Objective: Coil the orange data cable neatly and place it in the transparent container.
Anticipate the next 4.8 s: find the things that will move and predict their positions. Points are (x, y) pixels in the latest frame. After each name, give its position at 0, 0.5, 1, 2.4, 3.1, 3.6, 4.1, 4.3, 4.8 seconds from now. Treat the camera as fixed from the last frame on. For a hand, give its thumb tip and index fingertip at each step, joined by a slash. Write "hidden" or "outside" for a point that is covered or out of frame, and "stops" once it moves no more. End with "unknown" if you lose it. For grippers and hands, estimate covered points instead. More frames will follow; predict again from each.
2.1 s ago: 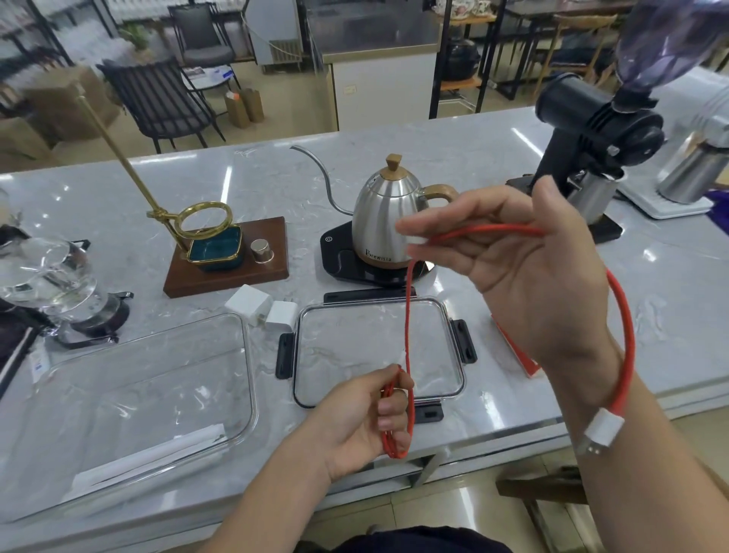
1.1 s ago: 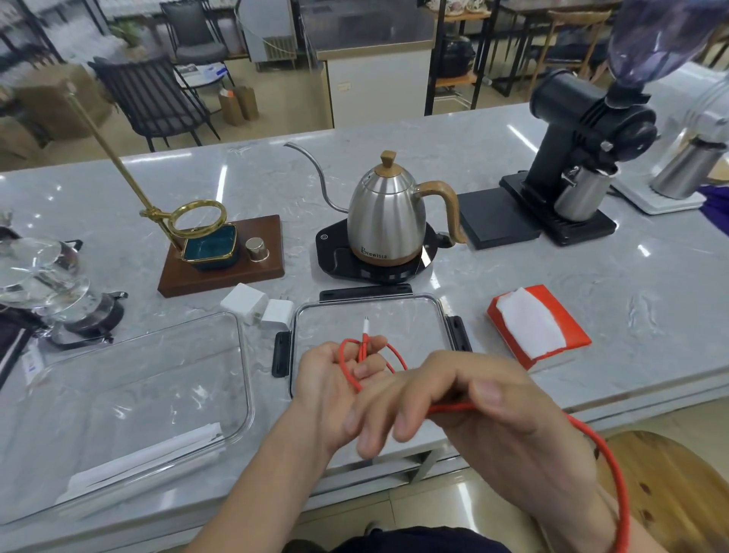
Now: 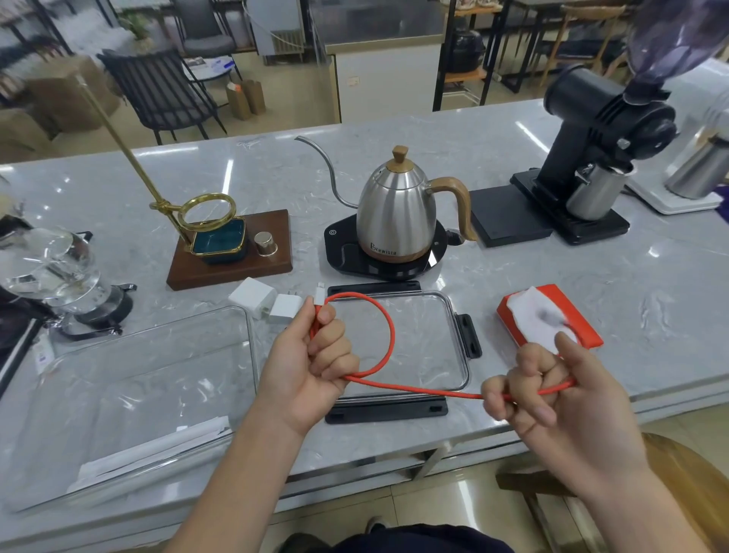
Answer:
orange data cable: (362, 342) (364, 350) (377, 370) (389, 385) (379, 346) (365, 332) (373, 333) (374, 334) (379, 336)
left hand: (316, 298)/(326, 320) (322, 298)/(332, 324) (354, 309)/(360, 343) (390, 342)/(402, 350) (346, 307)/(361, 335) (317, 298)/(327, 341) (321, 301)/(334, 348) (324, 302)/(336, 352) (321, 312)/(351, 348)
right hand: (550, 332)/(526, 374) (565, 308)/(540, 330) (522, 291)/(516, 303) (387, 364)/(365, 345) (374, 415)/(368, 371) (387, 407)/(408, 386) (396, 384)/(400, 378) (392, 380)/(384, 356) (401, 374)/(386, 363)

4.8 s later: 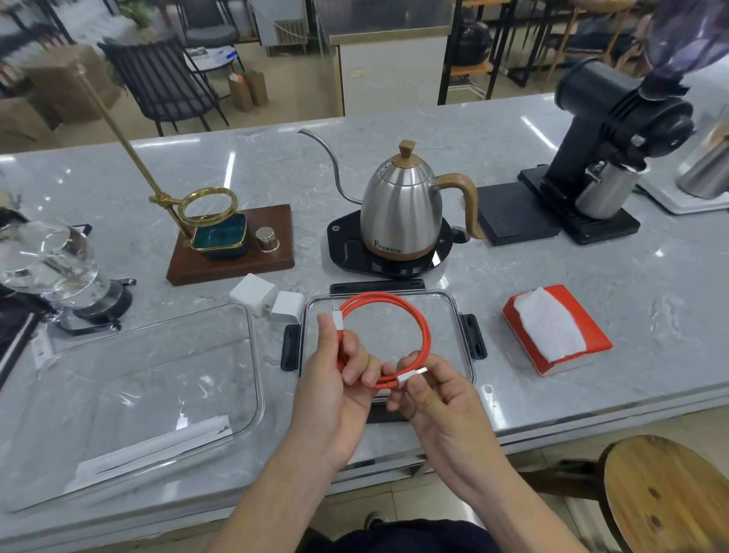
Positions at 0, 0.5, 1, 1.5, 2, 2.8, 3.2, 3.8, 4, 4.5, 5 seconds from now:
orange data cable: (384, 339) (375, 339) (361, 337) (291, 336) (195, 347) (188, 393) (183, 396) (182, 400) (183, 399) (173, 399) (175, 399)
left hand: (324, 312)/(354, 350) (332, 322)/(348, 344) (313, 325)/(333, 353) (222, 338)/(252, 344) (80, 356)/(114, 362) (81, 405)/(88, 405) (72, 400)/(101, 386) (77, 414)/(104, 398) (119, 416)/(125, 415) (124, 419)/(126, 422) (133, 413)/(126, 423)
right hand: (406, 379)/(391, 365) (400, 366)/(385, 363) (387, 355)/(372, 352) (310, 334)/(297, 323) (176, 344)/(188, 324) (160, 399)/(164, 389) (164, 403)/(151, 399) (154, 395)/(167, 389) (156, 396)/(165, 386) (168, 400)/(150, 408) (164, 401)/(164, 396)

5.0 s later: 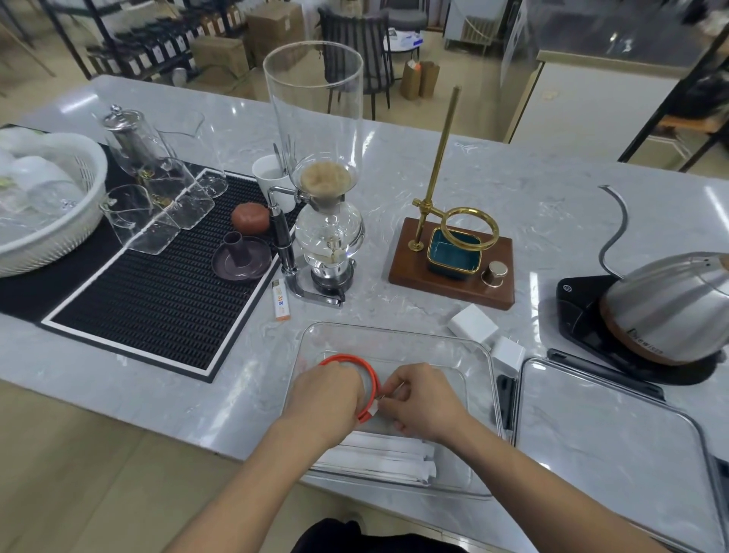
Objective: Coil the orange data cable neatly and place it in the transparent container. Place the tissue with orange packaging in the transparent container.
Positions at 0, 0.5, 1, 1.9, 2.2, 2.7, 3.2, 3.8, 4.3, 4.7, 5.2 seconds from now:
orange data cable: (352, 384) (357, 382) (365, 377) (353, 385) stops
left hand: (359, 403)/(348, 407) (367, 399)/(356, 401) (375, 389)/(367, 397) (447, 395)/(443, 328) (498, 420)/(492, 347) (679, 483)/(661, 408) outside outside outside outside outside
right hand: (386, 404)/(387, 399) (394, 400)/(391, 395) (395, 391)/(396, 383) (467, 405)/(500, 352) (523, 437)/(562, 386) (706, 516)/outside outside outside outside outside outside

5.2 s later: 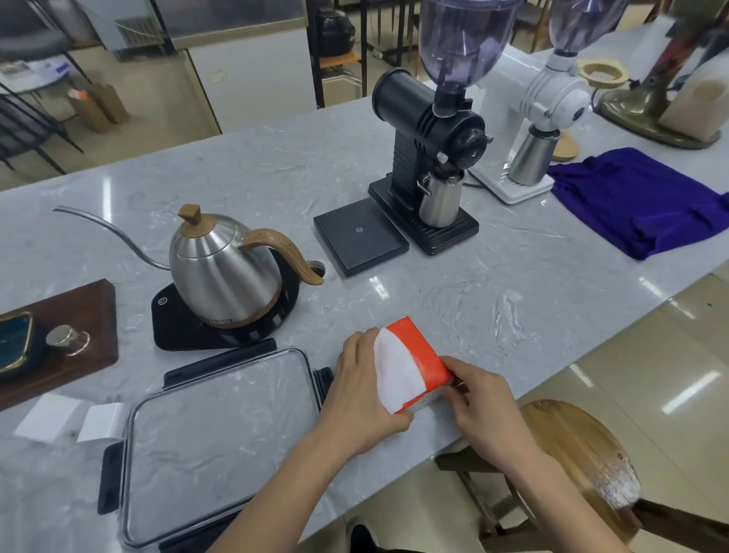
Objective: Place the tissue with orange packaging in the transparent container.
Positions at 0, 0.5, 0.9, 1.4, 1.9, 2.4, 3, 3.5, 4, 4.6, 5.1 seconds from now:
orange tissue pack: (407, 365) (399, 365) (378, 368) (300, 383) (146, 433) outside outside outside outside outside outside
left hand: (418, 413)/(386, 333) (412, 415)/(375, 330) (388, 423)/(350, 334) (298, 459)/(253, 352) (117, 543)/(34, 420) outside outside outside outside outside outside
right hand: (446, 388)/(427, 372) (436, 387)/(419, 368) (417, 393)/(397, 372) (339, 413)/(320, 384) (187, 476)/(125, 460) outside outside outside outside outside outside

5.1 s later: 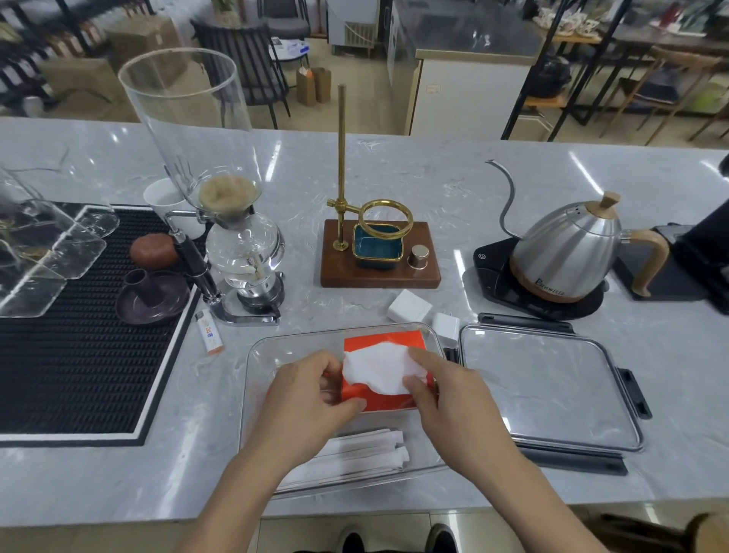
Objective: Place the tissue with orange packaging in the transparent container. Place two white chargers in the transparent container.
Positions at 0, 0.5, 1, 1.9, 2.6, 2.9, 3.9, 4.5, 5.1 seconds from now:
orange tissue pack: (385, 369) (386, 365) (386, 367) (396, 372) (398, 372) (401, 366) stops
left hand: (362, 405)/(349, 386) (364, 403)/(358, 404) (372, 408)/(363, 409) (381, 412)/(360, 412) (370, 371)/(364, 373) (373, 327)/(372, 322) (402, 319)/(411, 287) (400, 321)/(413, 290) (399, 319)/(413, 294)
right hand: (409, 371)/(408, 339) (419, 395)/(402, 361) (417, 398)/(402, 368) (423, 410)/(404, 396) (417, 377)/(405, 350) (435, 343)/(425, 319) (412, 325)/(419, 298) (408, 326)/(419, 304) (405, 323)/(421, 306)

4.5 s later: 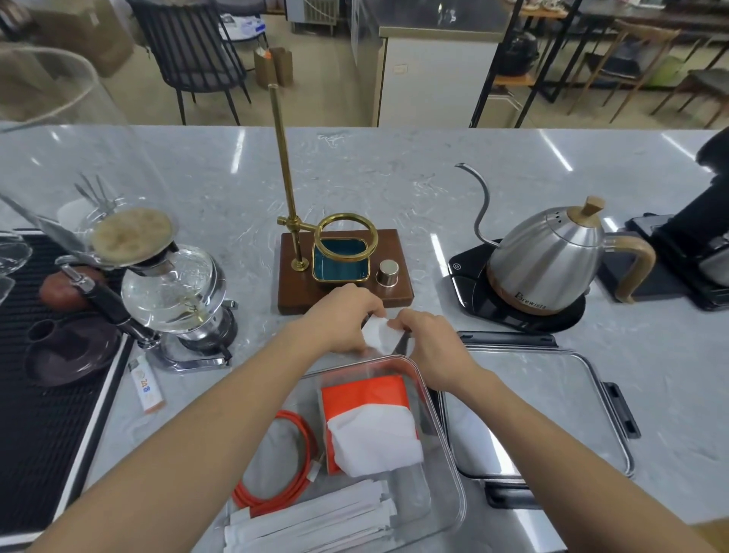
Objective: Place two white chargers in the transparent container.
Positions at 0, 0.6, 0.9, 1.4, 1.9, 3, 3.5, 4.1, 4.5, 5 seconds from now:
larger white charger: (382, 335) (381, 334) (381, 334) (381, 315) (392, 344) (414, 490) (414, 484) (417, 500) (415, 502) (419, 505)
left hand: (370, 351)/(384, 313) (369, 349)/(384, 317) (369, 347)/(384, 311) (378, 339)/(384, 303) (405, 384)/(392, 341) (441, 535)/(443, 459) (420, 522)/(442, 470) (421, 531)/(430, 522) (414, 527)/(425, 502) (405, 523)/(422, 492)
right hand: (379, 358)/(391, 329) (375, 356)/(393, 332) (377, 360)/(391, 330) (388, 339)/(387, 297) (408, 371)/(413, 302) (405, 524)/(414, 462) (427, 489)/(412, 480) (417, 500)/(404, 485) (418, 508)/(407, 491) (421, 513)/(414, 495)

